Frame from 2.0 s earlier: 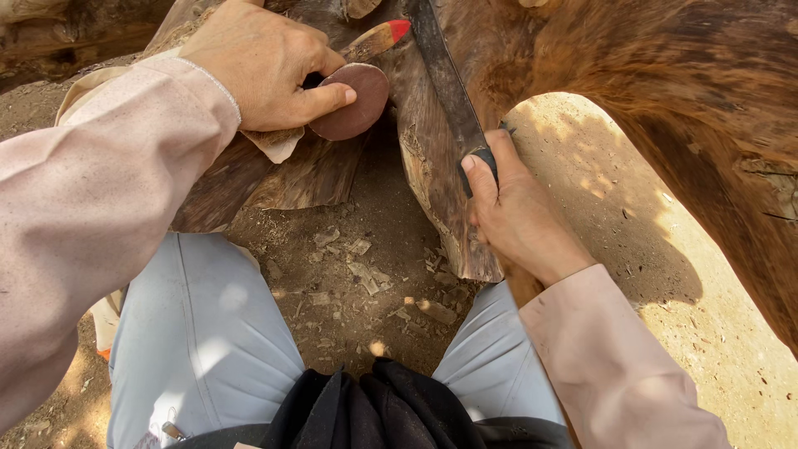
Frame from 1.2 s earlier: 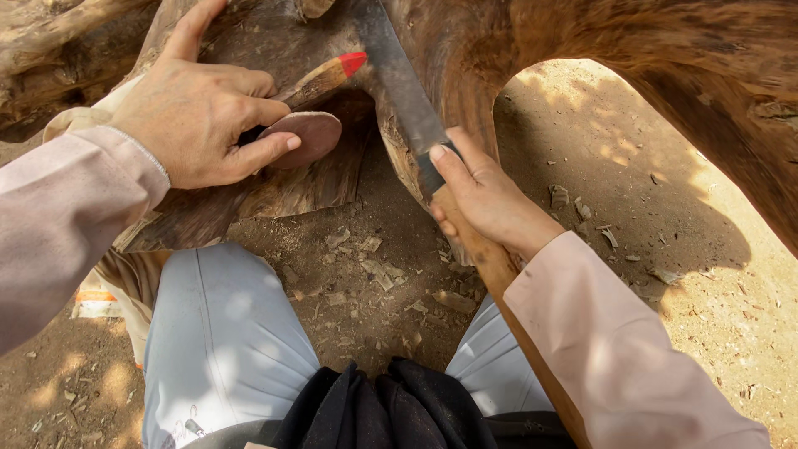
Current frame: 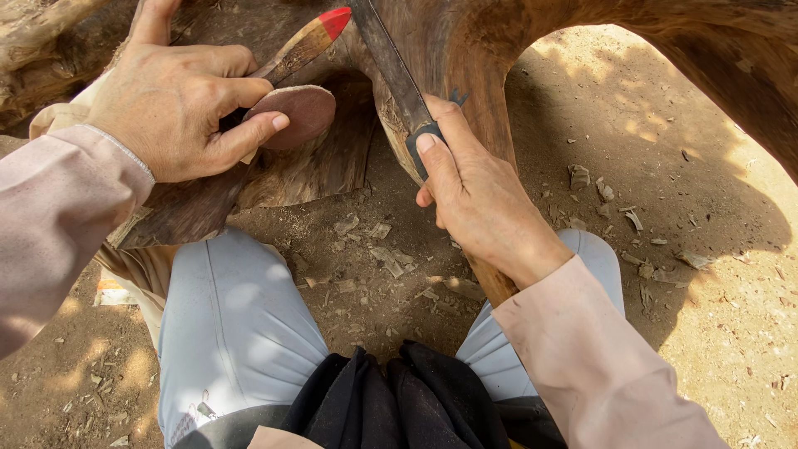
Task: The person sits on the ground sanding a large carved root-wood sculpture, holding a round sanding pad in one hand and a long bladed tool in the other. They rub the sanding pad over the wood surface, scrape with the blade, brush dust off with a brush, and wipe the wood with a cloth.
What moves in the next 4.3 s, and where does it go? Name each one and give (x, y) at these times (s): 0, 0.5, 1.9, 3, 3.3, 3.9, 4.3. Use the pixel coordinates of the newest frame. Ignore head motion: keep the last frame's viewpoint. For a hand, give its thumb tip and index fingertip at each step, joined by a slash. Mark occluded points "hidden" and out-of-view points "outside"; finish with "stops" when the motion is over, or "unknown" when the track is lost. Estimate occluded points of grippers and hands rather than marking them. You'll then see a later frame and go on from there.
long wooden-handled knife: (436, 162) (420, 138) (443, 202) (438, 133) (449, 142) (433, 205) (395, 229)
round reddish-brown sanding pad: (293, 117) (303, 122) (303, 117) (287, 68) (282, 68) (272, 75) (261, 65)
paintbrush with red-tipped handle: (269, 72) (280, 76) (281, 71) (238, 25) (234, 26) (230, 27) (213, 23)
left hand: (272, 123)/(259, 102) (279, 129)/(269, 110) (283, 124)/(270, 106) (264, 85)/(247, 78) (260, 85)/(243, 77) (251, 83)/(242, 72) (247, 71)/(230, 63)
right hand: (420, 141)/(418, 99) (406, 140)/(417, 91) (417, 131)/(418, 108) (422, 136)/(424, 125) (422, 133)/(420, 122) (421, 136)/(400, 125) (387, 175)/(365, 169)

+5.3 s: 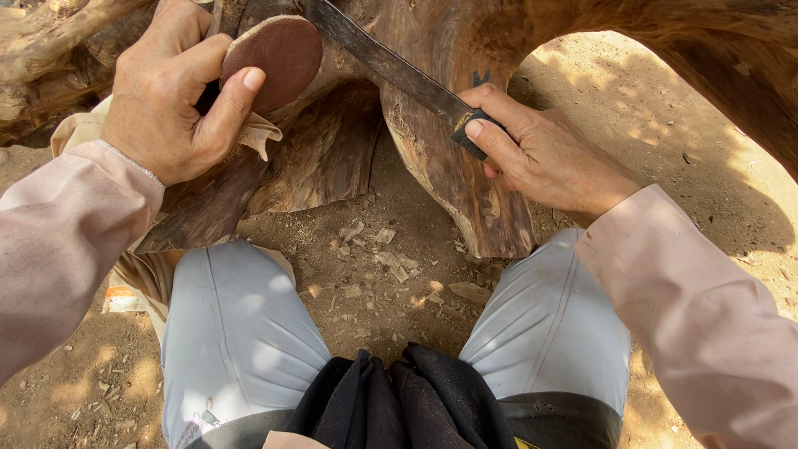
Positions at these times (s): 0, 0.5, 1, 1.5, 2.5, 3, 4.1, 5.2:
long wooden-handled knife: (471, 130) (481, 105) (478, 138) (462, 136) (465, 195) (457, 197) (446, 182) (438, 166)
round reddish-brown sanding pad: (273, 66) (275, 69) (276, 68) (270, 63) (284, 74) (291, 76) (289, 73) (290, 81)
paintbrush with red-tipped handle: (224, 27) (227, 30) (226, 28) (219, 24) (240, 29) (250, 32) (243, 28) (249, 32)
left hand: (256, 76)/(231, 77) (258, 81)/(231, 76) (252, 85)/(230, 78) (250, 78)/(232, 73) (268, 82)/(244, 77) (282, 83)/(255, 81) (268, 80)/(249, 80) (265, 94)/(249, 83)
right hand: (473, 128)/(457, 117) (480, 117)/(466, 100) (467, 121)/(451, 128) (449, 117)/(439, 128) (452, 86)/(402, 127) (436, 85)/(411, 115) (436, 92)/(392, 138) (430, 82)/(387, 127)

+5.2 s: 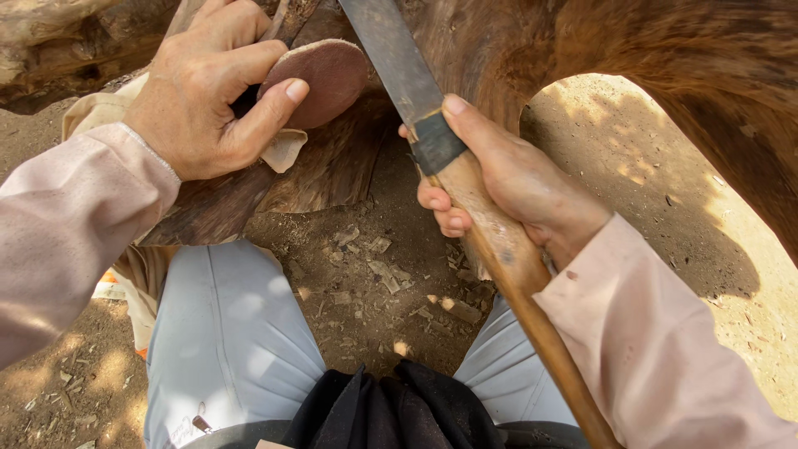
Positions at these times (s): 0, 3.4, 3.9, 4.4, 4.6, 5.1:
long wooden-handled knife: (471, 193) (441, 315) stops
paintbrush with red-tipped handle: (282, 30) (204, 30) (248, 49) (257, 24) stops
left hand: (289, 94)/(273, 81) (237, 16)/outside (269, 56)/(268, 16) (304, 58)/outside (302, 59)/outside (291, 67)/outside
right hand: (458, 104)/(406, 141) (399, 15)/(411, 17) unknown

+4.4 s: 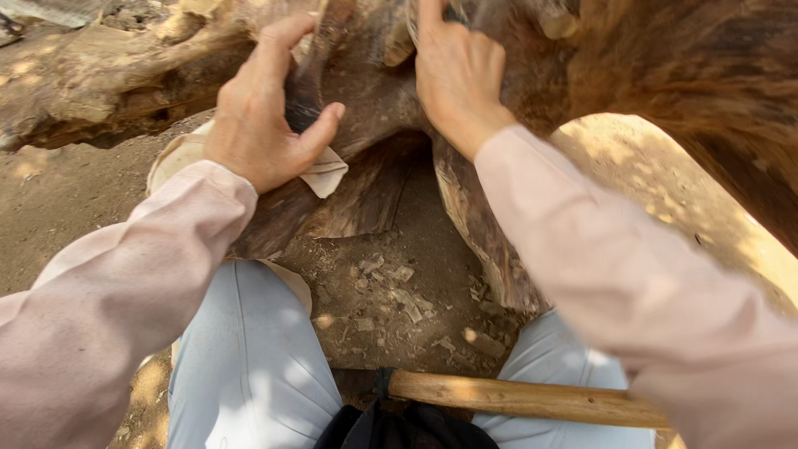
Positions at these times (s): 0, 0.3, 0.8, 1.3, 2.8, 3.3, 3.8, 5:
paintbrush with red-tipped handle: (308, 75) (306, 74) (306, 73) (302, 77) (274, 51) (268, 64) (260, 68) (272, 76)
left hand: (343, 101)/(310, 11) (342, 102)/(309, 18) (331, 109)/(301, 30) (340, 91)/(303, 25) (276, 60)/(262, 26) (278, 61)/(267, 44) (279, 48)/(270, 46) (248, 38)/(243, 22)
right hand: (442, 25)/outside outside (430, 7)/outside (401, 47)/(441, 1) unknown

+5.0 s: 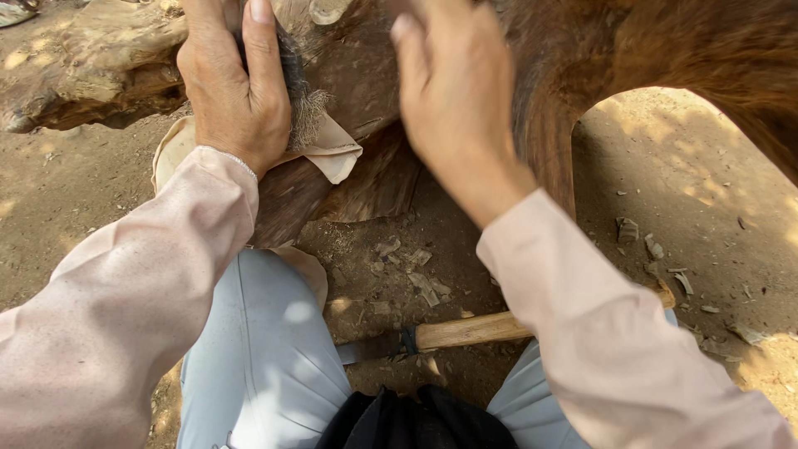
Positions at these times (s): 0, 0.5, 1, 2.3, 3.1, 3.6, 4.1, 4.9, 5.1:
round reddish-brown sanding pad: hidden hidden (344, 21) (400, 6) (484, 19) (470, 39) (445, 46) (538, 104) (552, 30)
paintbrush with red-tipped handle: (282, 50) (264, 24) (267, 27) (281, 39) (276, 49) (279, 44) (335, 68) (356, 78) (354, 79)
left hand: (255, 6)/outside (264, 27)/outside (262, 31)/outside (279, 32)/(265, 2) (293, 35)/outside (310, 13)/outside (365, 70)/(330, 64) (368, 94)/(327, 88) (370, 92)/(334, 82)
right hand: (399, 33)/(394, 21) (390, 15)/outside (369, 43)/(374, 4) (409, 27)/outside (473, 43)/(468, 31) (469, 27)/(482, 17) (459, 45)/(465, 31) (534, 104)/(529, 81) (566, 35)/(576, 25)

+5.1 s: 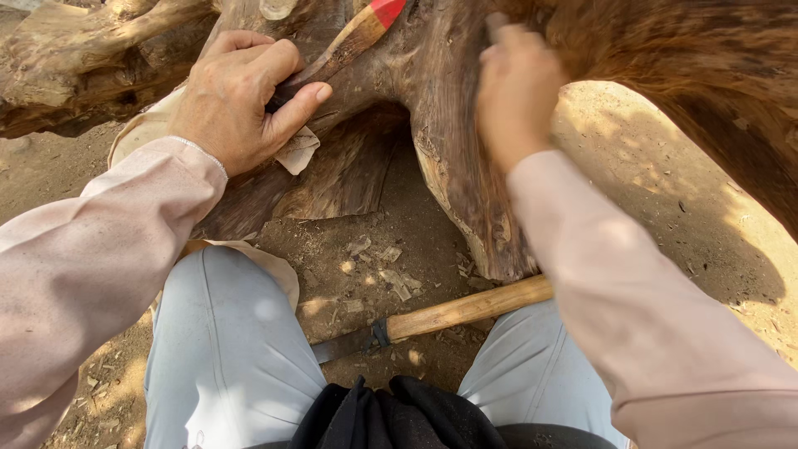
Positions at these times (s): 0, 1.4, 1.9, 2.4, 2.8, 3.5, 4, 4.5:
round reddish-brown sanding pad: (496, 30) (328, 53) (296, 59) (293, 72) (293, 73) (290, 73) (284, 75) (282, 76)
paintbrush with red-tipped handle: (312, 75) hidden hidden outside (459, 41) (464, 36) (441, 40) (411, 84)
left hand: (328, 88)/(292, 79) (305, 36)/(307, 45) (270, 59)/(272, 36) (278, 67)/(265, 72) (274, 71)/(263, 78) (267, 69)/(264, 70) (264, 69)/(254, 73) (260, 69)/(244, 82)

